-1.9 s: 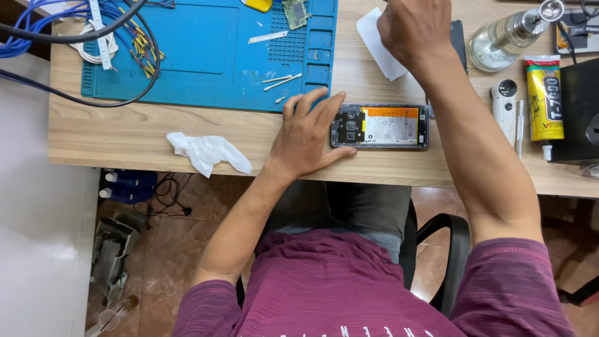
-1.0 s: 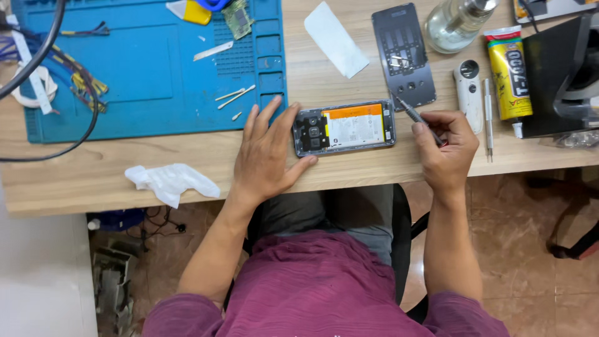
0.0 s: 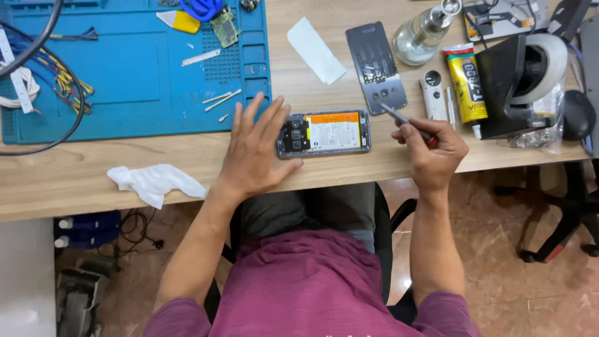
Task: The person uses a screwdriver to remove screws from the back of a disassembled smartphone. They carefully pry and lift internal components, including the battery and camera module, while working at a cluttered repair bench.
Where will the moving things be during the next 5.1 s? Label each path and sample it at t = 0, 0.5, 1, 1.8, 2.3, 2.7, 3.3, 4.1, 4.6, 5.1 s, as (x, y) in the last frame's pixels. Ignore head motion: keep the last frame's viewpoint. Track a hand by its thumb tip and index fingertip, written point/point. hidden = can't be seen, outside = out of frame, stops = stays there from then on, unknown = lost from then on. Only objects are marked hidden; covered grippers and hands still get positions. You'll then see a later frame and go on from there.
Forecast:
grey precision screwdriver with red cap: (408, 124) (397, 119) (386, 113) (387, 108) (376, 107) (385, 108) (384, 104) (381, 108) (386, 108) (389, 107)
left hand: (304, 165)/(290, 110) (341, 160)/(347, 119) (340, 161)/(346, 117) (339, 162)/(347, 117) (342, 161)/(348, 117) (342, 161)/(348, 117) (342, 161)/(349, 117) (343, 162)/(349, 117) (345, 161)/(349, 119) (347, 156)/(350, 116)
right hand: (401, 124)/(410, 121) (394, 118)/(393, 116) (390, 111)/(390, 109) (385, 112)/(390, 106) (380, 111)/(373, 102) (373, 114)/(378, 91) (385, 107)/(380, 88) (376, 109)/(378, 92) (384, 113)/(379, 93) (381, 113)/(385, 94)

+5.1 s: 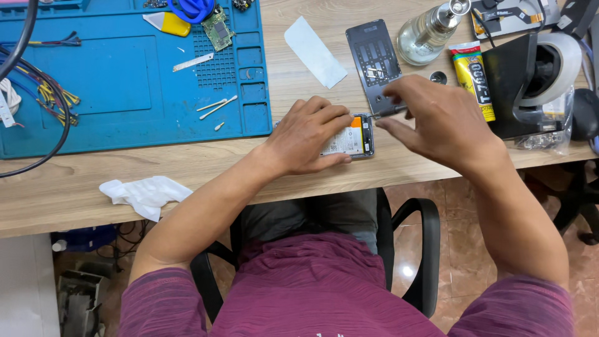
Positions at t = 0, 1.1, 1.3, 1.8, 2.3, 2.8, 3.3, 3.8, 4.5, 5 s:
grey precision screwdriver with red cap: (394, 110) (398, 120) (398, 120) (384, 112) (373, 117) (385, 108) (381, 111) (375, 116) (379, 115) (384, 116)
left hand: (349, 160)/(353, 119) (345, 123)/(339, 123) (343, 124)/(337, 124) (341, 123)/(338, 123) (338, 120)/(338, 120) (336, 121)/(345, 113) (333, 126)/(340, 119) stops
right hand: (386, 117)/(390, 97) (389, 121)/(395, 118) (389, 120)/(395, 118) (381, 114)/(383, 110) (374, 116)/(383, 111) (379, 110)/(387, 108) (375, 112)/(389, 102) (373, 116)/(384, 97) (377, 115)/(377, 96) (382, 122)/(384, 101)

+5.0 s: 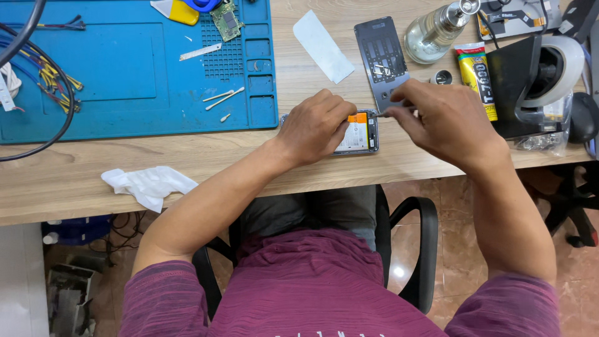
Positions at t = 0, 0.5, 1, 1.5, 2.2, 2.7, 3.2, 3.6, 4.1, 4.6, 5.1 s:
grey precision screwdriver with red cap: (393, 112) (402, 116) (427, 113) (455, 108) (442, 115) (413, 129) (387, 121) (385, 124) (385, 123) (382, 125) (392, 122)
left hand: (345, 121)/(349, 116) (346, 120)/(355, 113) (364, 120)/(367, 112) (377, 92)/(378, 96) (375, 72)/(383, 68) (355, 158)/(362, 120) (355, 157)/(362, 121) (353, 160)/(363, 121) (356, 159)/(363, 120) stops
right hand: (390, 118)/(393, 98) (397, 121)/(394, 102) (417, 113)/(428, 110) (449, 104)/(460, 101) (433, 110)/(442, 108) (407, 123)/(409, 127) (394, 120)/(392, 119) (392, 122)/(399, 124) (392, 117)/(404, 121) (389, 124)/(386, 115) (393, 120)/(391, 103)

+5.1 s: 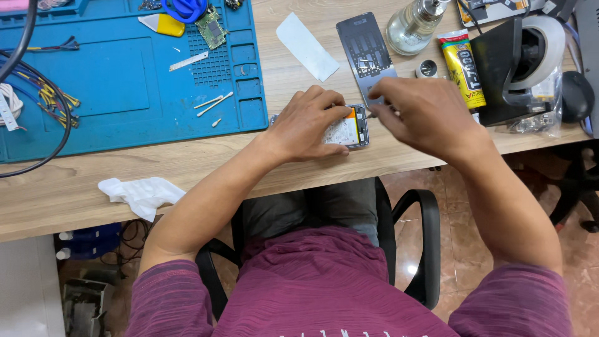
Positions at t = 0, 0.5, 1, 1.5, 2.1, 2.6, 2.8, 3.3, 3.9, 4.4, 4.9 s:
grey precision screwdriver with red cap: (376, 113) (389, 114) (390, 114) (385, 115) (393, 113) (395, 127) (393, 126) (378, 123) (384, 121) (377, 129) (374, 124)
left hand: (349, 153)/(349, 115) (351, 141)/(351, 114) (354, 137)/(353, 114) (355, 136)/(354, 113) (353, 130)/(354, 111) (350, 116)/(351, 115) (349, 118)/(352, 117) (349, 119)/(352, 119) (349, 119)/(352, 118) (350, 116)/(352, 116) (368, 76)/(369, 74)
right hand: (377, 111)/(374, 94) (386, 117)/(379, 99) (381, 119)/(381, 96) (384, 118)/(382, 100) (386, 117)/(383, 108) (390, 125)/(397, 123) (390, 125)/(391, 124) (379, 124)/(378, 120) (381, 126)/(386, 122) (383, 125)/(387, 125) (375, 132)/(383, 124)

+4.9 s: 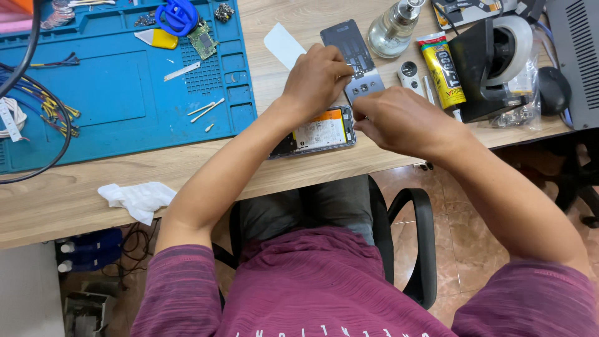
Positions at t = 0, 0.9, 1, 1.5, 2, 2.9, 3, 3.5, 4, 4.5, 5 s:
grey precision screwdriver with red cap: (357, 122) (365, 117) (364, 117) (366, 118) (367, 121) (371, 121) (372, 120) (373, 122) (378, 124) (370, 127) (353, 129)
left hand: (351, 78)/(352, 76) (336, 143)/(336, 115) (336, 144)/(336, 115) (337, 145)/(336, 114) (334, 138)/(335, 115) (334, 131)/(338, 119) (334, 130)/(338, 119) (336, 131)/(339, 120) (337, 126)/(334, 123) (331, 128)/(333, 125) (331, 128)/(333, 125)
right hand: (358, 129)/(365, 122) (364, 122)/(358, 107) (361, 123)/(359, 103) (362, 121)/(362, 103) (367, 123)/(364, 109) (369, 124)/(365, 110) (368, 123)/(367, 108) (369, 125)/(369, 116) (370, 126)/(377, 122) (368, 128)/(367, 127) (355, 125)/(357, 128)

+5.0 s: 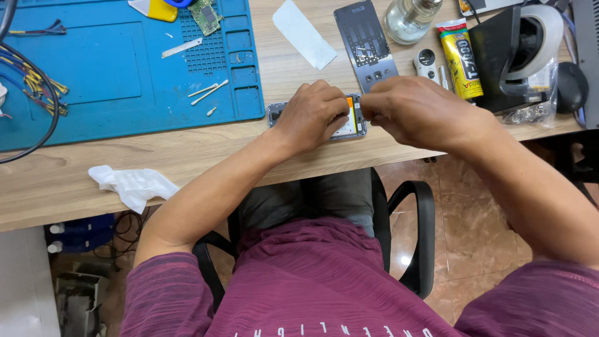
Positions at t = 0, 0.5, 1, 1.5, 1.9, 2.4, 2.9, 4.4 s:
grey precision screwdriver with red cap: (369, 119) (370, 115) (374, 112) (379, 113) (377, 112) (378, 116) (384, 117) (408, 125)
left hand: (343, 116)/(346, 113) (344, 115)/(346, 114) (343, 116)/(345, 114) (343, 116)/(344, 114) (341, 116)/(343, 113) (343, 116)/(345, 113) (344, 116)/(347, 114) (373, 68)/(368, 61)
right hand: (372, 114)/(373, 117) (375, 111)/(380, 109) (370, 117)/(374, 108) (373, 115)/(377, 101) (374, 118)/(364, 97) (374, 123)/(367, 104) (378, 122)/(376, 104) (402, 126)/(405, 123)

